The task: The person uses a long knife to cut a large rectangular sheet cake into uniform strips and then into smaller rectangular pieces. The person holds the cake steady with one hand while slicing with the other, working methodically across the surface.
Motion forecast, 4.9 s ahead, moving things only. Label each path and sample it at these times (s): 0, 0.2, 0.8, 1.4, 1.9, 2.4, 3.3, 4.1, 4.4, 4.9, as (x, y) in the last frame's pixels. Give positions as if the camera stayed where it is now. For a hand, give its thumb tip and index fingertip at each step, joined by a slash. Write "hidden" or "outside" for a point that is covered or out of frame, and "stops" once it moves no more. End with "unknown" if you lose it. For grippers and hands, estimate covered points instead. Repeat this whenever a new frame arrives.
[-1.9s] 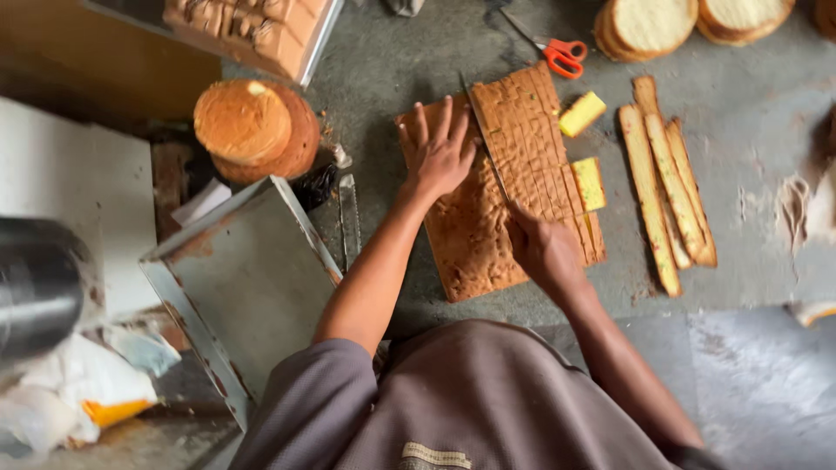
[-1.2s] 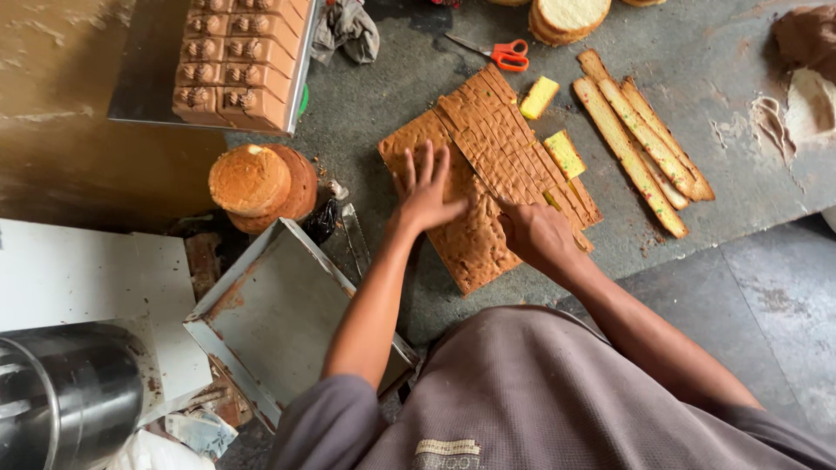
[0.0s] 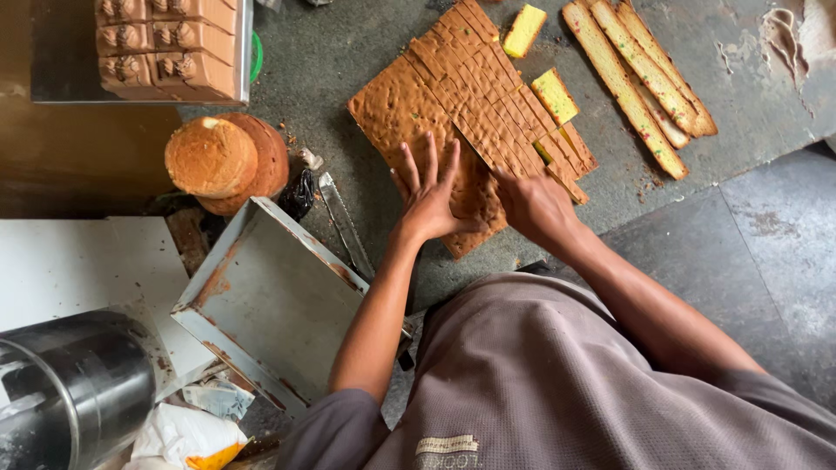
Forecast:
long serrated knife: (481, 157) (491, 173) (495, 182) (506, 199) (506, 208) (514, 220) (528, 241) (573, 124) (577, 138) (675, 136)
large rectangular sheet cake: (465, 128) (466, 131) (463, 136) (457, 139) (460, 133) (474, 148) (459, 128) (464, 129) (457, 132) (461, 143)
left hand: (481, 240)/(454, 142) (485, 236)/(454, 141) (485, 230)/(452, 142) (488, 232)/(452, 141) (482, 232)/(448, 137) (480, 224)/(448, 131) (476, 230)/(445, 143) (478, 230)/(426, 176) (432, 150)/(366, 117) (380, 90)/(359, 79)
right hand: (504, 188)/(493, 177) (509, 203)/(502, 187) (516, 220)/(512, 202) (525, 236)/(521, 217) (528, 248)/(525, 226) (537, 255)/(528, 230) (580, 315)/(572, 279) (601, 225)/(607, 192) (604, 236)/(609, 202) (649, 225)/(668, 197)

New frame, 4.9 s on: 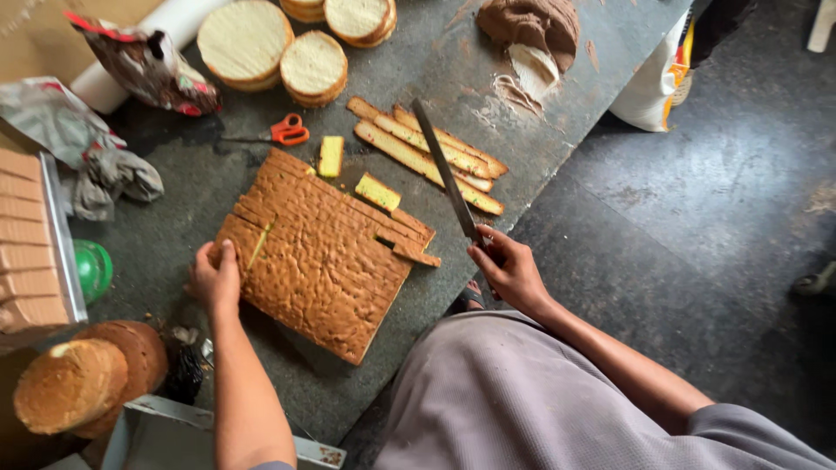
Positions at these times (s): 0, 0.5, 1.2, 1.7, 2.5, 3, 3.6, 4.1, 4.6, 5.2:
long serrated knife: (451, 185) (390, 222) (335, 239) (341, 217) (276, 235) (272, 236) (279, 232) (268, 261) (291, 247) (309, 236)
large rectangular sheet cake: (324, 255) (323, 260) (290, 267) (285, 249) (313, 239) (311, 237) (317, 231) (306, 257) (300, 246) (295, 262)
left hand: (229, 242)/(208, 241) (243, 242)/(225, 235) (271, 273)/(246, 252) (269, 255)/(237, 236) (296, 247)/(252, 222) (301, 253)/(259, 227) (307, 249)/(262, 223) (312, 291)/(263, 280) (349, 330)/(290, 336) (348, 328)/(287, 342)
right hand: (471, 251)/(474, 226) (423, 293)/(427, 269) (379, 295)/(378, 271) (391, 278)/(385, 256) (332, 271)/(327, 251) (334, 275)/(322, 258) (335, 270)/(327, 252) (328, 298)/(317, 276) (339, 273)/(330, 260) (350, 260)/(344, 242)

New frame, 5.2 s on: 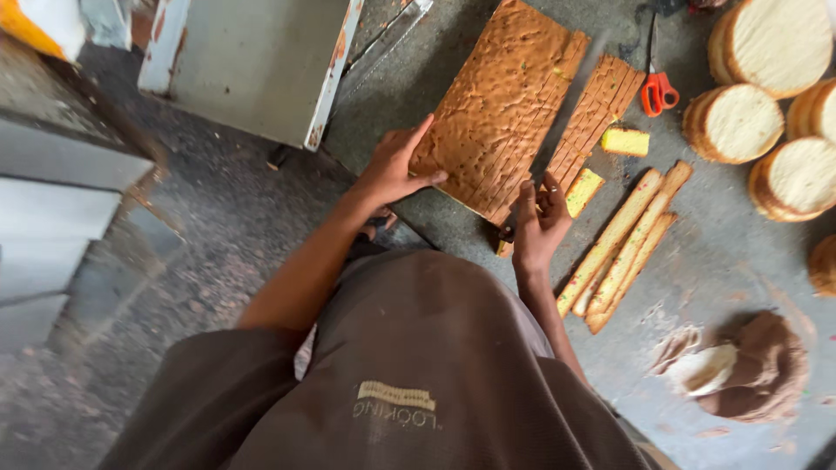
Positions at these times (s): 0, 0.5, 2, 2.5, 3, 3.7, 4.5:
long serrated knife: (555, 137) (588, 179) (541, 102) (553, 82) (548, 93) (549, 96) (545, 90)
large rectangular sheet cake: (520, 120) (507, 130) (530, 136) (533, 136) (531, 135) (529, 140) (536, 126)
left hand: (442, 182)/(427, 115) (428, 199)/(419, 111) (506, 131)/(546, 59) (503, 128)/(551, 58) (509, 136)/(552, 53) (497, 138)/(549, 53) (476, 156)/(529, 71)
right hand: (528, 186)/(542, 175) (551, 226)/(573, 218) (507, 177)/(521, 155) (519, 158)/(533, 138) (526, 143)/(533, 128) (531, 147)/(528, 135) (529, 135)/(524, 134)

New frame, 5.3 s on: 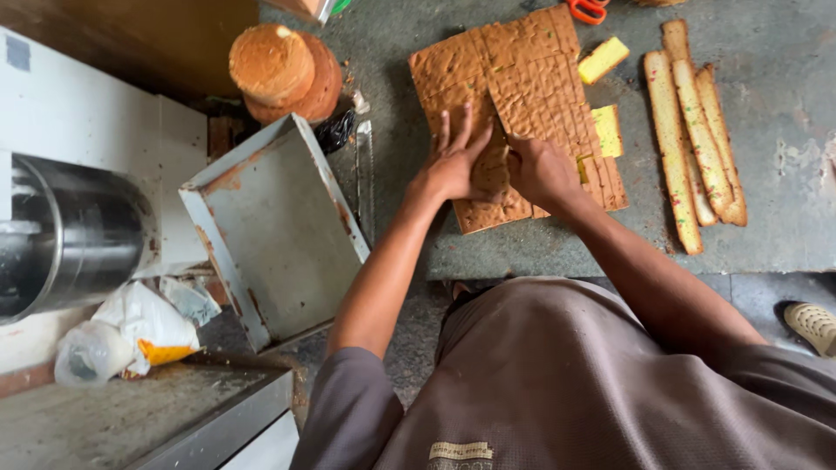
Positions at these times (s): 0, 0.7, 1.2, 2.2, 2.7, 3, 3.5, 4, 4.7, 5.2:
long serrated knife: (500, 124) (511, 147) (516, 146) (529, 187) (533, 194) (548, 223) (550, 234) (559, 228) (507, 81) (480, 85)
large rectangular sheet cake: (512, 117) (513, 124) (521, 126) (535, 144) (542, 153) (538, 152) (512, 114) (509, 104) (499, 110) (517, 116)
left hand: (493, 208)/(488, 119) (502, 206)/(491, 120) (512, 196)/(501, 111) unknown
right hand: (517, 159)/(510, 151) (528, 184)/(519, 178) (531, 179)/(539, 182) (535, 218)/(536, 208) (542, 229)/(541, 216) (557, 252)/(556, 234) (569, 280)/(566, 259) (580, 284)/(578, 262) (532, 166)/(544, 140) (509, 152)/(513, 126)

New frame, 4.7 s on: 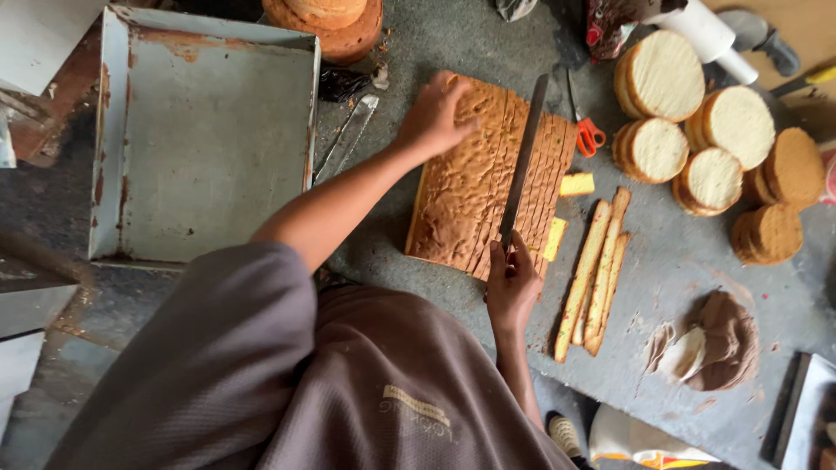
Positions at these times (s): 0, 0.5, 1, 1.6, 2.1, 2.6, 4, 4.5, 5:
long serrated knife: (522, 167) (500, 152) (505, 154) (510, 156) (505, 157) (513, 163) (498, 195) (501, 186) (488, 176)
large rectangular sheet cake: (491, 180) (495, 194) (500, 193) (503, 198) (501, 202) (513, 188) (509, 194) (507, 188) (499, 177)
left hand: (478, 126)/(467, 92) (485, 138)/(489, 108) (493, 147)/(502, 110) (496, 143)/(505, 110) (495, 145)/(503, 113) (478, 182)/(505, 124) (458, 225)/(485, 167) (460, 226)/(477, 164) (441, 235)/(470, 170)
right hand: (495, 246)/(513, 232) (485, 222)/(501, 203) (487, 230)/(497, 209) (494, 219)/(502, 203) (492, 212)/(500, 195) (504, 206)/(510, 189) (485, 231)/(498, 211) (486, 228)/(500, 195) (486, 216)/(490, 193)

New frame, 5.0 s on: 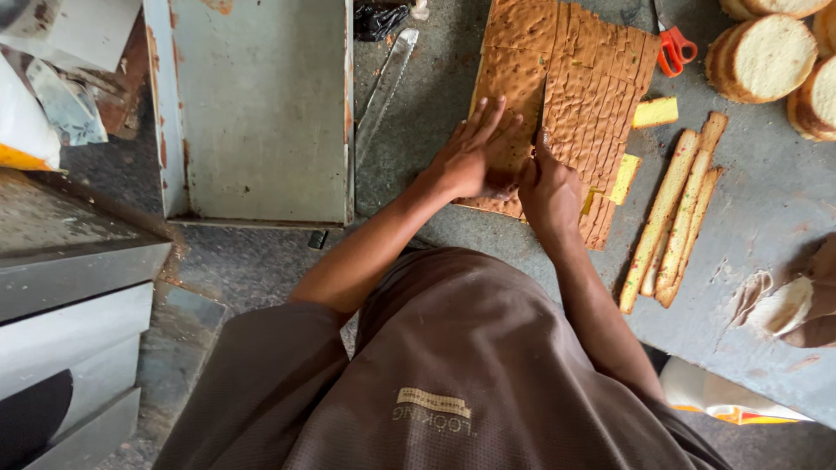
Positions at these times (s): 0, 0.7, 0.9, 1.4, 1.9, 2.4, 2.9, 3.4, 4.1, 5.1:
long serrated knife: (542, 115) (542, 129) (546, 122) (545, 143) (536, 164) (533, 173) (520, 188) (502, 208) (507, 228) (644, 79)
large rectangular sheet cake: (555, 115) (559, 111) (560, 115) (560, 123) (559, 124) (555, 139) (552, 163) (545, 166) (553, 159) (551, 106)
left hand: (491, 184)/(521, 109) (481, 168)/(534, 114) (494, 175)/(537, 121) (494, 165)/(537, 117) (482, 161)/(540, 118) (497, 178)/(541, 122) (507, 187)/(527, 120) (508, 183)/(521, 117) (514, 183)/(532, 114) (513, 152)/(531, 96)
right hand: (540, 162)/(544, 135) (537, 175)/(533, 158) (535, 174)/(534, 155) (534, 187)/(538, 159) (530, 202)/(530, 185) (524, 220)/(531, 189) (508, 236)/(517, 203) (496, 240)/(506, 211) (496, 293)/(506, 263) (589, 202)/(614, 178)

